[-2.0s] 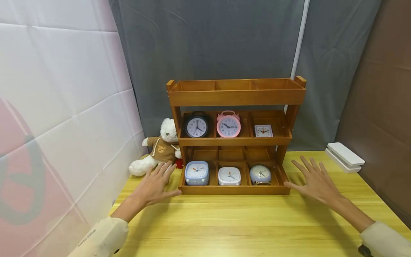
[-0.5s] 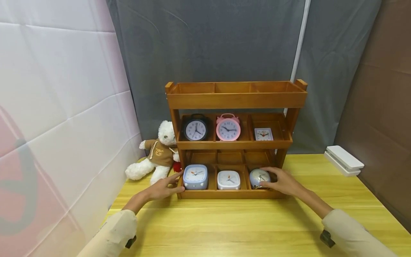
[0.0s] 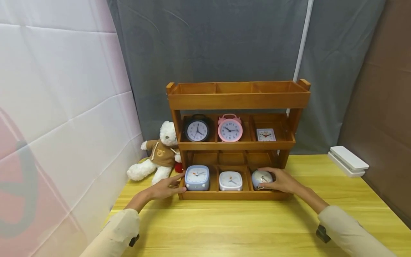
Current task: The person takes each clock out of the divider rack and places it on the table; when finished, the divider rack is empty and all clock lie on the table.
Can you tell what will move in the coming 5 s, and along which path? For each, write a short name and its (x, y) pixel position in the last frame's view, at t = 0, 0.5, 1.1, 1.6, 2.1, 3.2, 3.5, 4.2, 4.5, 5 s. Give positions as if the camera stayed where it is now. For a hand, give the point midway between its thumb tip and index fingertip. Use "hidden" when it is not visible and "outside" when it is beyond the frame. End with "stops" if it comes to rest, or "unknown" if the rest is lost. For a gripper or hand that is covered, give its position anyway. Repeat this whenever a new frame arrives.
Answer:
round silver-gray alarm clock: (261, 179) (262, 179) (272, 174) (296, 178) (310, 179) (296, 168) stops
right hand: (249, 177) (248, 177) (258, 172) (281, 174) (296, 175) (283, 163) (283, 161) (279, 170) (269, 173) (244, 176)

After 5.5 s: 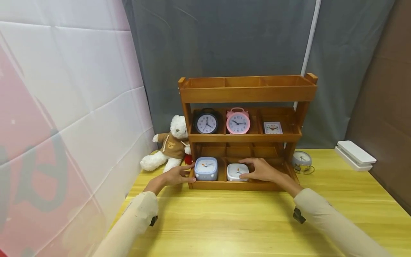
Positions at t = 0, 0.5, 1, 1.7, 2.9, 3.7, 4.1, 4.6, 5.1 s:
white rounded-square alarm clock: (238, 172) (237, 172) (237, 171) (246, 167) (322, 183) (331, 180) (329, 173) (325, 165) (323, 163)
right hand: (230, 169) (226, 171) (225, 172) (234, 167) (308, 183) (319, 180) (318, 172) (313, 164) (310, 160)

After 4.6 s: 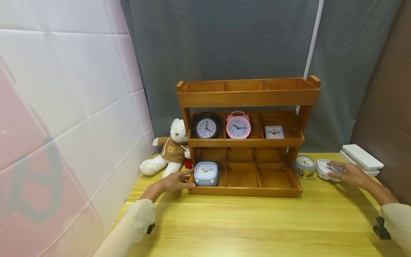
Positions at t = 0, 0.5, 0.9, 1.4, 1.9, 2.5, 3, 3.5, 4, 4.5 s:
right hand: (317, 169) (314, 165) (309, 166) (295, 170) (271, 171) (241, 171) (218, 171) (200, 173) (196, 175) (202, 171)

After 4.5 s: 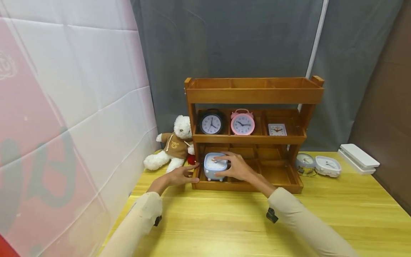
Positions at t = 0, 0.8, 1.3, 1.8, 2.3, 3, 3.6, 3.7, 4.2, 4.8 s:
light blue square alarm clock: (215, 166) (243, 165) (268, 165) (289, 164) (311, 165) (326, 176) (315, 178) stops
right hand: (206, 166) (234, 167) (259, 166) (280, 165) (301, 167) (317, 177) (306, 179) (305, 179) (303, 176) (301, 175)

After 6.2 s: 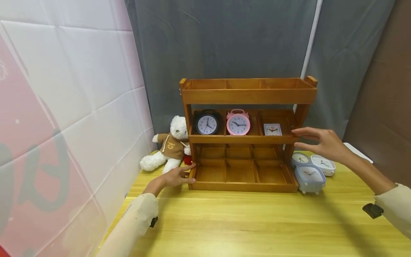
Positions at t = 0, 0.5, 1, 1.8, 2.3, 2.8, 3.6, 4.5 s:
small lilac square clock: (272, 130) (272, 130) (272, 129) (279, 125) (296, 136) (324, 151) (338, 181) (330, 183)
right hand: (285, 140) (268, 126) (263, 127) (271, 120) (289, 132) (317, 147) (329, 176) (320, 177)

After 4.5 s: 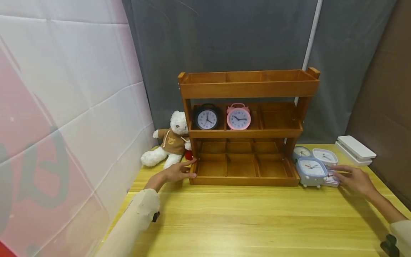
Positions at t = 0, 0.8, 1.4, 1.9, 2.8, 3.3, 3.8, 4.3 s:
right hand: (321, 171) (319, 157) (298, 139) (285, 124) (245, 114) (234, 116) (234, 112) (240, 112)

